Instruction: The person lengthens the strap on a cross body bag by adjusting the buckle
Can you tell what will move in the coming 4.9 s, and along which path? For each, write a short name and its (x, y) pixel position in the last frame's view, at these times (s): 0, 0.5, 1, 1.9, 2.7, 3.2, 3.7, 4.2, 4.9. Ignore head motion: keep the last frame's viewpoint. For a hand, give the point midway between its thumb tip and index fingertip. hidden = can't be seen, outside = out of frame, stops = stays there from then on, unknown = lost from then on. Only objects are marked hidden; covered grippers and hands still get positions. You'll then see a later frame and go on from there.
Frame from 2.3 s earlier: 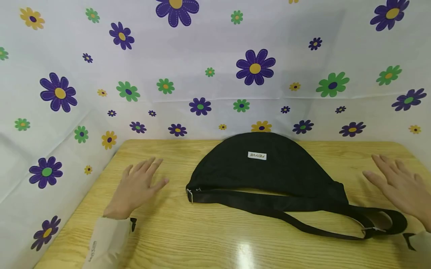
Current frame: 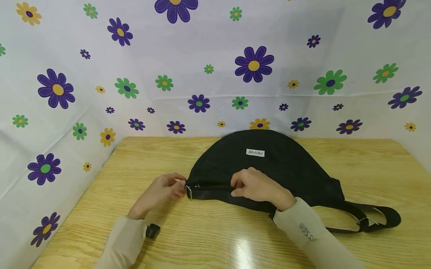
left hand: (188, 180) (190, 180) (191, 180) (193, 183) (199, 183) stops
right hand: (232, 189) (221, 191) (210, 195) (207, 192) (205, 189) (207, 188) (208, 188) (211, 187) (201, 182)

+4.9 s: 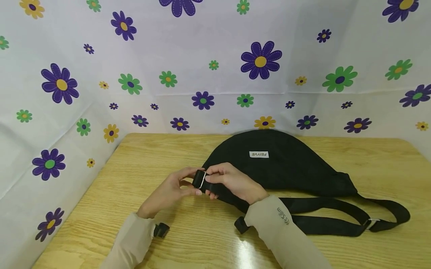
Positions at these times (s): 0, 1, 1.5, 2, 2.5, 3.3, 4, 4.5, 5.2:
right hand: (205, 180) (206, 179) (216, 184) (218, 183) (208, 179) (220, 182) (214, 180) (209, 176) (207, 175)

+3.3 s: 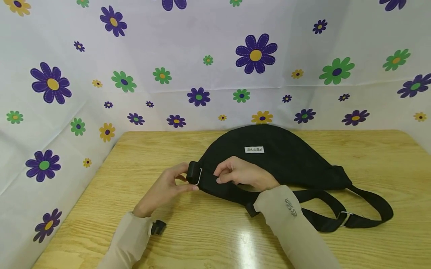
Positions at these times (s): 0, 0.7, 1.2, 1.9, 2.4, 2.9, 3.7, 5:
left hand: (201, 178) (202, 179) (203, 182) (203, 178) (201, 177) (202, 179) (197, 178) (190, 178)
right hand: (217, 179) (212, 177) (206, 174) (204, 172) (199, 176) (201, 177) (219, 178) (240, 179)

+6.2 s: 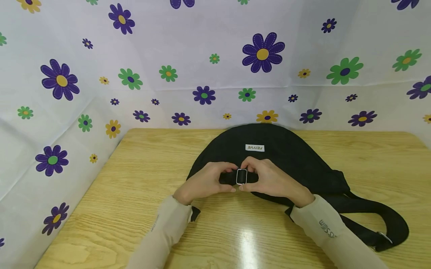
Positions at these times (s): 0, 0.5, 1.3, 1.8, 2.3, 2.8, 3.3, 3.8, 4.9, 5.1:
left hand: (237, 178) (244, 179) (245, 179) (244, 173) (247, 175) (244, 171) (245, 172) (247, 173) (248, 177) (247, 178)
right hand: (241, 178) (245, 178) (261, 179) (258, 176) (250, 175) (257, 181) (253, 179) (253, 179) (251, 175) (251, 175)

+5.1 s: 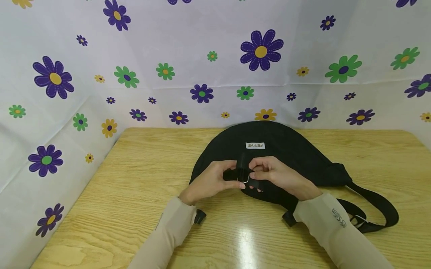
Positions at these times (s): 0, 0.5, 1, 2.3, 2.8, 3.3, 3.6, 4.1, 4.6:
black crossbody bag with adjustable strap: (261, 162) (262, 163) (262, 163) (253, 163) stops
left hand: (246, 177) (240, 172) (242, 173) (221, 175) (223, 178) (248, 176) (258, 178) (257, 177) (258, 174)
right hand: (249, 174) (247, 171) (240, 170) (263, 176) (265, 175) (258, 173) (257, 173) (264, 175) (274, 174)

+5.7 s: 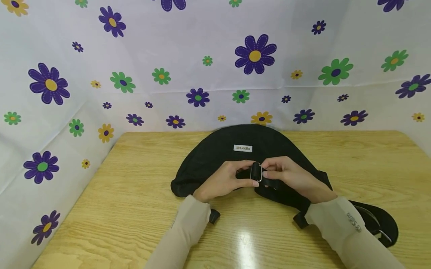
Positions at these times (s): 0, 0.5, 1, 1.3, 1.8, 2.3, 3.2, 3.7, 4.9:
left hand: (259, 173) (257, 170) (255, 167) (257, 171) (259, 175) (253, 170) (260, 174) (254, 171) (245, 174)

